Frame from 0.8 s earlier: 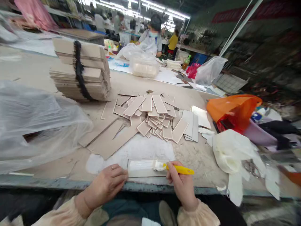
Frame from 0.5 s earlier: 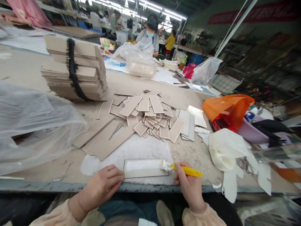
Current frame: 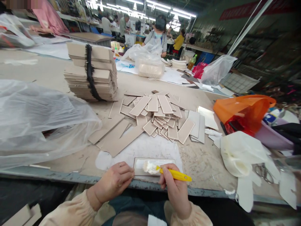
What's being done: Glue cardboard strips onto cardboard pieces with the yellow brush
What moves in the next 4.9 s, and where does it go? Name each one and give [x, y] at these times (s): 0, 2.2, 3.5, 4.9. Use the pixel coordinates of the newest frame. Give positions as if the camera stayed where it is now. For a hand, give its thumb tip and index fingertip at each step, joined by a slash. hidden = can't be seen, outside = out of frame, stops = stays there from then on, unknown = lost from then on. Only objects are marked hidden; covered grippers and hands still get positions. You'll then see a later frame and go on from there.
yellow glue brush: [168, 172] [205, 175] [209, 177] [204, 179]
tan cardboard strip: [126, 139] [126, 139] [127, 147] [159, 186]
left hand: [133, 176]/[135, 178] [105, 134]/[104, 128] [120, 147]/[119, 151] [143, 193]/[142, 181]
right hand: [166, 168]/[163, 171] [205, 173]/[200, 170] [203, 177]/[200, 171] [197, 182]/[201, 181]

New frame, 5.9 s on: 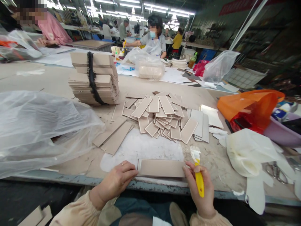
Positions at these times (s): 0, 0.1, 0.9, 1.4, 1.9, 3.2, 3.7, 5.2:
yellow glue brush: [198, 171] [196, 171] [191, 169] [191, 169] [191, 169] [189, 168] [188, 168] [160, 172]
right hand: [186, 170]/[194, 173] [184, 169]/[191, 172] [181, 167]/[188, 169] [181, 167]/[187, 169] [181, 167]/[186, 169] [182, 167]/[184, 168] [181, 166]/[183, 168] [149, 183]/[155, 175]

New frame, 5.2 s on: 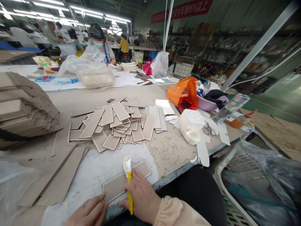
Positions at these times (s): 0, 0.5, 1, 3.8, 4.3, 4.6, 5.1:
yellow glue brush: [129, 185] [146, 173] [141, 179] [150, 179] [150, 180] [155, 182] [173, 172]
dark-edged cardboard piece: [126, 181] [126, 181] [124, 182] [99, 118] stops
tan cardboard strip: [126, 181] [126, 181] [124, 182] [99, 118] stops
dark-edged cardboard piece: hidden hidden hidden hidden outside [61, 197] [131, 176]
dark brown cardboard piece: hidden hidden hidden hidden [0, 199] [2, 212] outside
right hand: [119, 205]/[123, 192] [139, 185]/[140, 177] [135, 189]/[135, 184] [145, 183]/[143, 182] [145, 185]/[143, 187] [147, 190]/[149, 186] [168, 173]/[166, 167]

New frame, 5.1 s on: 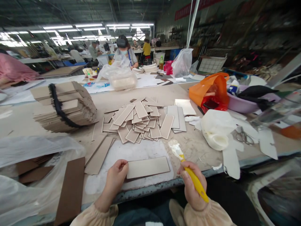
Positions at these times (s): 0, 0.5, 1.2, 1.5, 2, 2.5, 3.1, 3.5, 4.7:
yellow glue brush: [189, 171] [158, 168] [148, 167] [159, 165] [178, 163] [164, 168] [158, 169] [176, 165] [187, 166]
left hand: [129, 163]/[128, 165] [126, 179]/[132, 175] [126, 178]/[132, 176] [126, 177]/[132, 175] [126, 178]/[131, 175] [126, 178]/[132, 176] [127, 178]/[132, 177] [126, 178]/[132, 177] [102, 165]/[100, 160]
right hand: [184, 171]/[182, 165] [155, 166]/[153, 169] [144, 164]/[143, 169] [155, 162]/[154, 167] [172, 159]/[173, 164] [160, 166]/[158, 168] [153, 167]/[153, 171] [170, 162]/[170, 166] [180, 165]/[180, 162]

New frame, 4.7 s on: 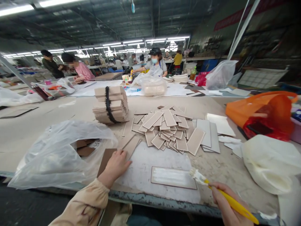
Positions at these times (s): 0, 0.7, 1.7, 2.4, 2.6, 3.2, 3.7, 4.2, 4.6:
yellow glue brush: [222, 195] [219, 193] [221, 187] [203, 178] [202, 177] [200, 176] stops
tan cardboard strip: [130, 147] hidden [183, 176] [172, 174] stops
right hand: [213, 190]/[211, 186] [211, 189]/[208, 186] [206, 182]/[214, 186] [193, 176]/[199, 179] [192, 176]/[198, 179] [191, 174]/[195, 177] stops

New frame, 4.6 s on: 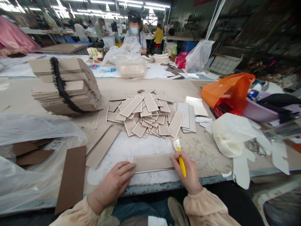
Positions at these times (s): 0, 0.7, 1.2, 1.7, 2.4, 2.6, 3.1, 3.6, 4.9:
yellow glue brush: [180, 158] [180, 158] [179, 158] [163, 164] [164, 167] [169, 166] [148, 171] [169, 167] hidden
dark-edged cardboard piece: [154, 163] [154, 163] [154, 163] [154, 163] [154, 163] [154, 163] [154, 163] [154, 163] [126, 107]
tan cardboard strip: [154, 163] [154, 163] [154, 163] [153, 163] [153, 163] [153, 163] [153, 163] [153, 163] [126, 107]
left hand: [129, 176]/[136, 173] [129, 175]/[136, 173] [133, 174]/[136, 174] [133, 175]/[136, 173] [133, 175]/[136, 173] [133, 175]/[136, 173] [134, 175]/[136, 174] [135, 172]/[137, 174] [130, 110]/[130, 110]
right hand: [173, 158]/[176, 159] [172, 158]/[175, 161] [175, 160]/[174, 162] [159, 169]/[159, 169] [155, 177]/[159, 169] [161, 175]/[164, 168] [141, 184]/[145, 172] [162, 174]/[163, 166] unknown

